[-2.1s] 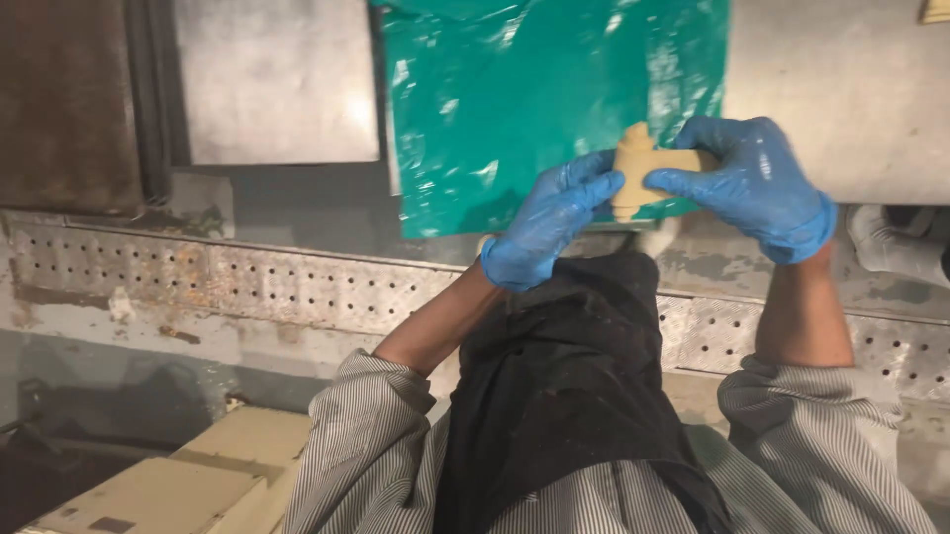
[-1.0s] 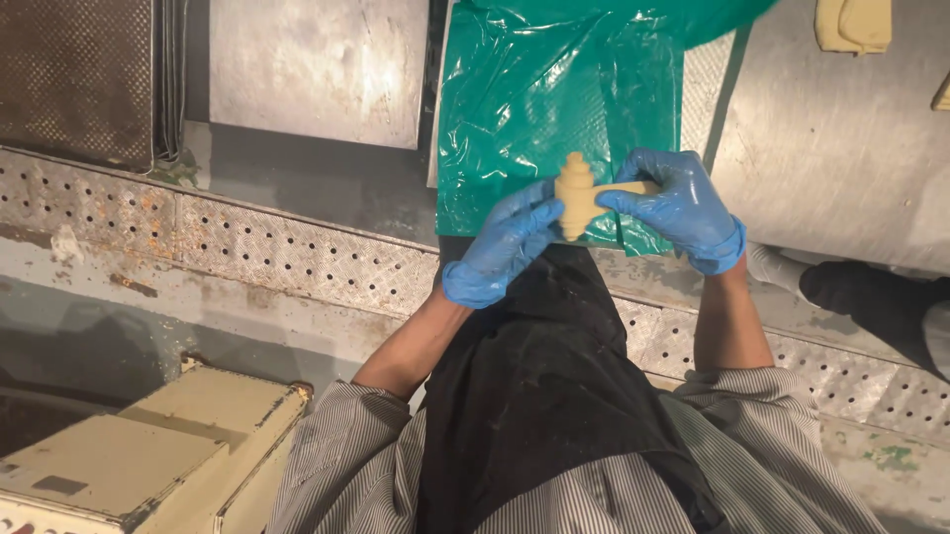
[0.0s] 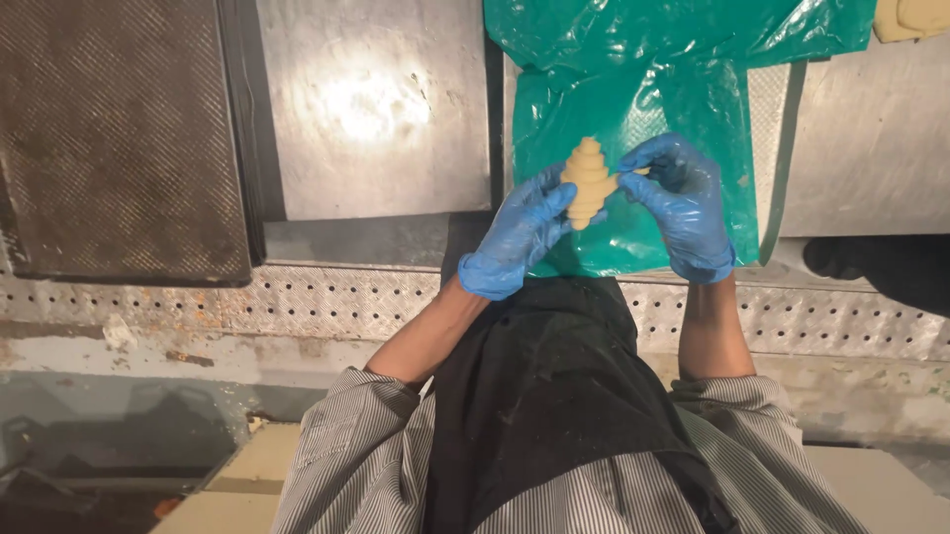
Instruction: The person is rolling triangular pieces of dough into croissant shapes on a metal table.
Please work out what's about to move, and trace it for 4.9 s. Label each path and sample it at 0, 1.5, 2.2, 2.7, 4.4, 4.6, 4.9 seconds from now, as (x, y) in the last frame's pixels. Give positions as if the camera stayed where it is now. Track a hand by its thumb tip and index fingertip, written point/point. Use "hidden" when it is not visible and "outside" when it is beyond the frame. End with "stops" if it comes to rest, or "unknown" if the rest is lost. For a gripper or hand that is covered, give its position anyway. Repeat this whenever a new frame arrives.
croissant dough piece: (586, 181) outside outside outside outside outside hidden
croissant dough piece: hidden (360, 4) (360, 4) outside (418, 74) (409, 104) (519, 139)
left hand: (573, 189)/(589, 160) outside outside outside unknown
right hand: (622, 182)/(632, 164) outside outside outside (474, 16)/(461, 15) (472, 8)/(459, 20) (547, 22)/(519, 25)

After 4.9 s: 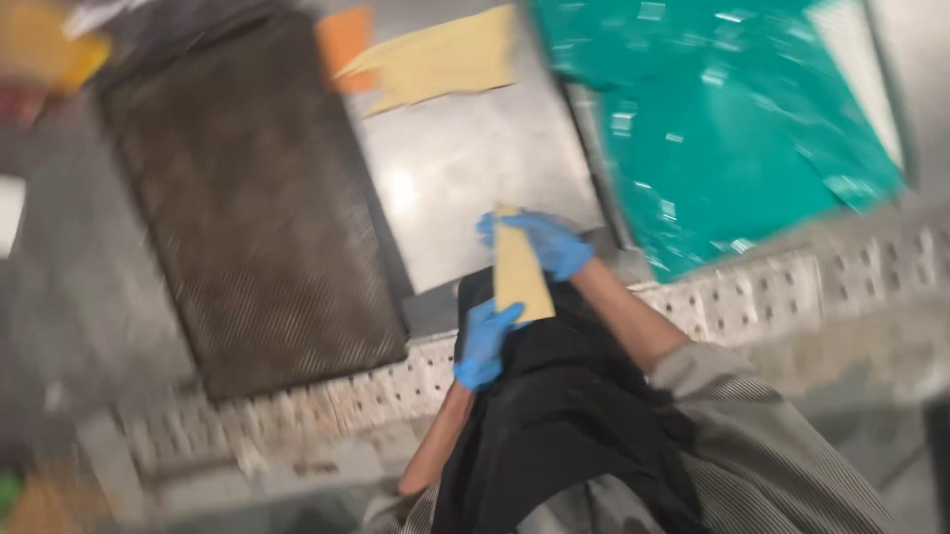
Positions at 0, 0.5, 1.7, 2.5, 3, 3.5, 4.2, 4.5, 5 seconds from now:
croissant dough piece: (518, 273) (511, 254) (564, 217) (558, 176) (565, 172) (562, 181) (548, 191) (550, 192) (556, 196)
left hand: (517, 303)/(521, 290) (504, 292)/(507, 280) (595, 285)/(568, 248) (593, 267)/(575, 218) (596, 266)/(580, 218) (569, 254)/(556, 208) (533, 242)/(536, 234) (530, 245)/(535, 236) (568, 287)/(559, 244)
right hand: (507, 216)/(486, 216) (470, 223)/(458, 214) (535, 175)/(522, 155) (516, 63)/(506, 79) unknown

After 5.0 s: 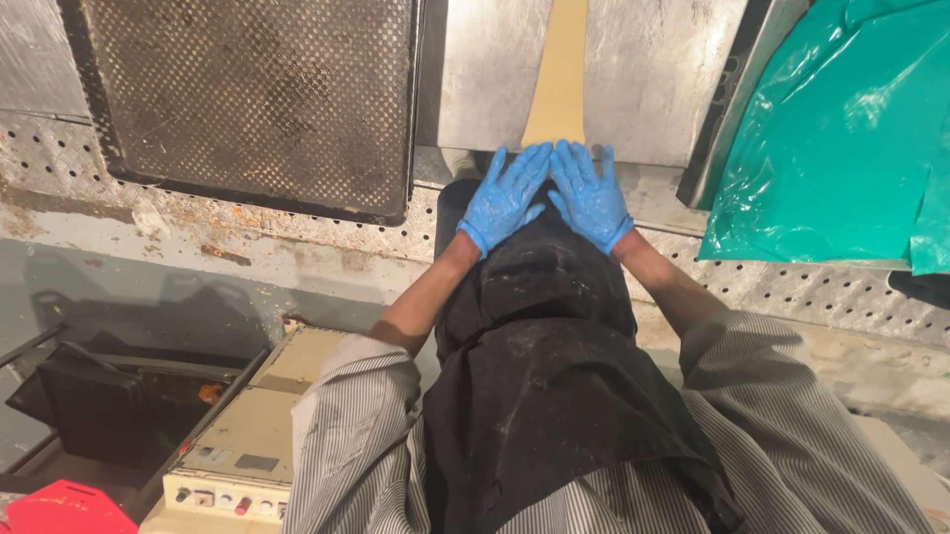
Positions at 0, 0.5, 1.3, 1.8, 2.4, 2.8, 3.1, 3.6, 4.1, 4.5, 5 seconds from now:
croissant dough piece: (560, 89) (569, 78) (566, 56) (564, 69) (560, 68) (561, 60) (562, 48) (579, 77) (604, 143) (601, 155) (609, 160)
left hand: (540, 210)/(549, 159) (550, 194)/(556, 129) (561, 173)/(557, 89) (546, 120)/(556, 92) (545, 112)/(552, 82) (542, 98)/(553, 60) (551, 79)/(570, 31) (553, 81)/(572, 61) (588, 166)/(606, 122) (589, 180)/(608, 129) (593, 172)/(615, 138)
right hand: (551, 197)/(553, 157) (548, 183)/(566, 127) (554, 150)/(569, 93) (570, 122)/(568, 97) (566, 107)/(567, 86) (564, 97)/(569, 67) (564, 81)/(577, 44) (588, 90)/(590, 70) (626, 163)/(658, 148) (626, 173)/(647, 153) (634, 176)/(648, 156)

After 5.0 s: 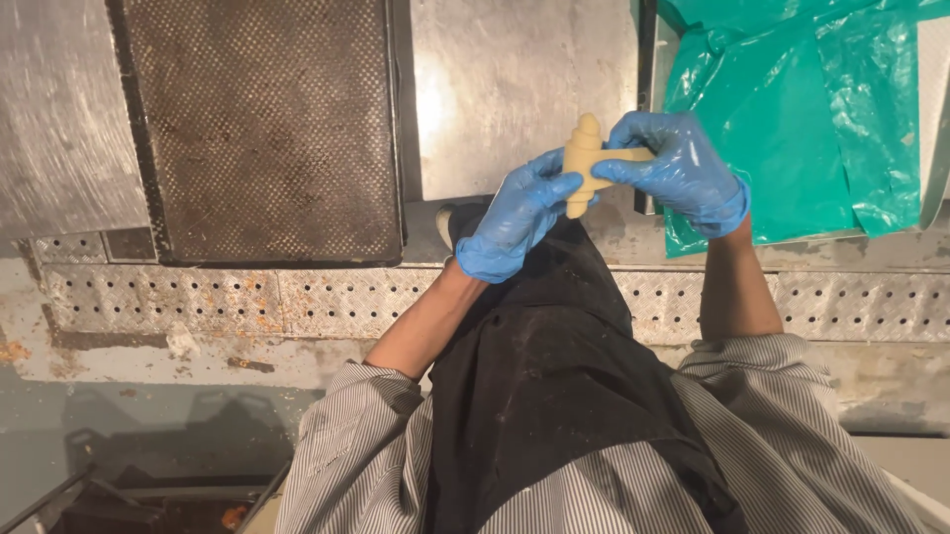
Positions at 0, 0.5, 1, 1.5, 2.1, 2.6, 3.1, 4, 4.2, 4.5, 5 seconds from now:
croissant dough piece: (583, 165) (605, 164) (608, 159) (605, 141) (610, 122) (634, 91) (680, 13) outside outside outside outside
left hand: (572, 175)/(587, 151) (583, 172)/(600, 150) (589, 171)/(602, 145) (582, 152)/(602, 126) (593, 128)/(619, 108) (608, 88)/(635, 73) (655, 21)/(668, 8) outside outside outside (503, 97)/(496, 80)
right hand: (604, 170)/(614, 156) (624, 171)/(633, 158) (633, 169)/(645, 158) (631, 155)/(636, 143) (629, 135)/(635, 127) (662, 99)/(661, 91) (696, 25)/(702, 23) outside outside outside outside

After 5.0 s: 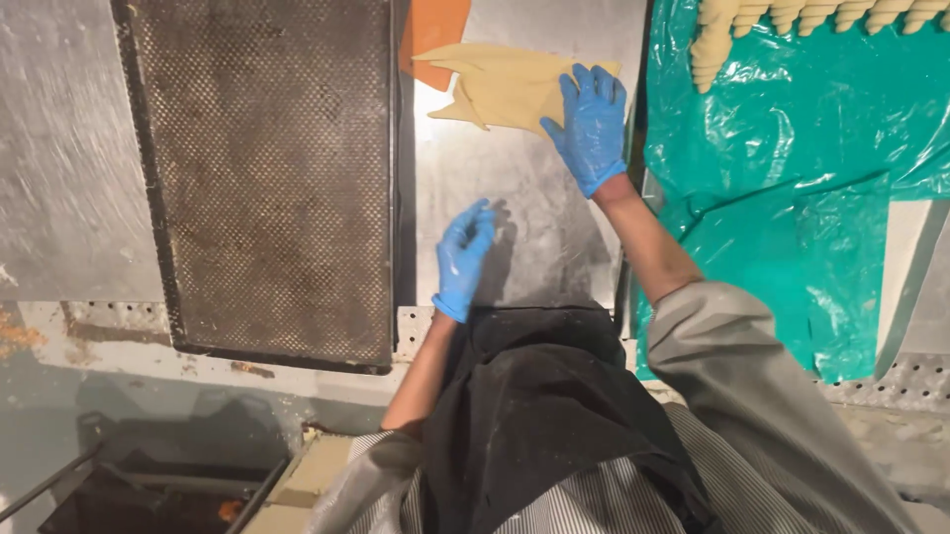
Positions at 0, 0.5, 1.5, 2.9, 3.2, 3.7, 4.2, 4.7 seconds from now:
croissant dough piece: (512, 89) (500, 84) (476, 289) (491, 174) (502, 166) (490, 168) (497, 202) (491, 213)
left hand: (485, 221)/(482, 200) (458, 242)/(459, 219) (486, 315)/(505, 303) (525, 301)/(517, 255) (522, 297)/(520, 249) (508, 284)/(507, 241) (472, 265)/(482, 251) (475, 261)/(477, 252)
right hand: (544, 122)/(563, 75) (551, 98)/(555, 86) (472, 252)/(454, 245) (495, 36)/(479, 48) (530, 0)/(507, 18) unknown

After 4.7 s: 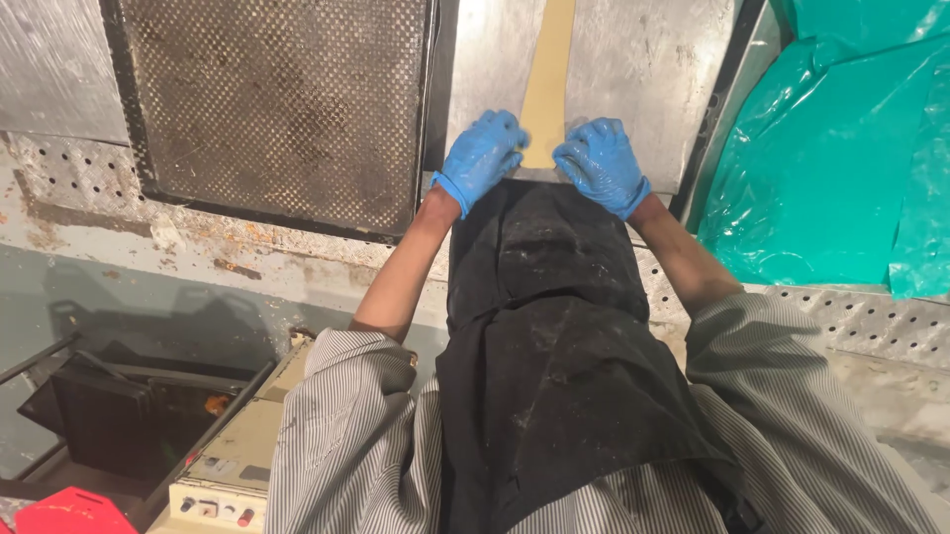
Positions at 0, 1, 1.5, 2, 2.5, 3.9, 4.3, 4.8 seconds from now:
croissant dough piece: (546, 92) (554, 82) (561, 65) (564, 60) (579, 51) (583, 45) (580, 59) (596, 101)
left hand: (515, 159)/(520, 146) (539, 204)/(543, 141) (545, 181)/(552, 118) (549, 127)/(557, 103) (562, 117)/(566, 99) (570, 98)/(590, 54) (568, 69)/(578, 42) (575, 120)/(591, 82)
right hand: (560, 164)/(559, 154) (533, 200)/(549, 149) (551, 169)/(558, 119) (568, 132)/(564, 112) (577, 117)/(578, 99) (579, 100)/(586, 71) (580, 89)/(589, 40) (620, 117)/(643, 103)

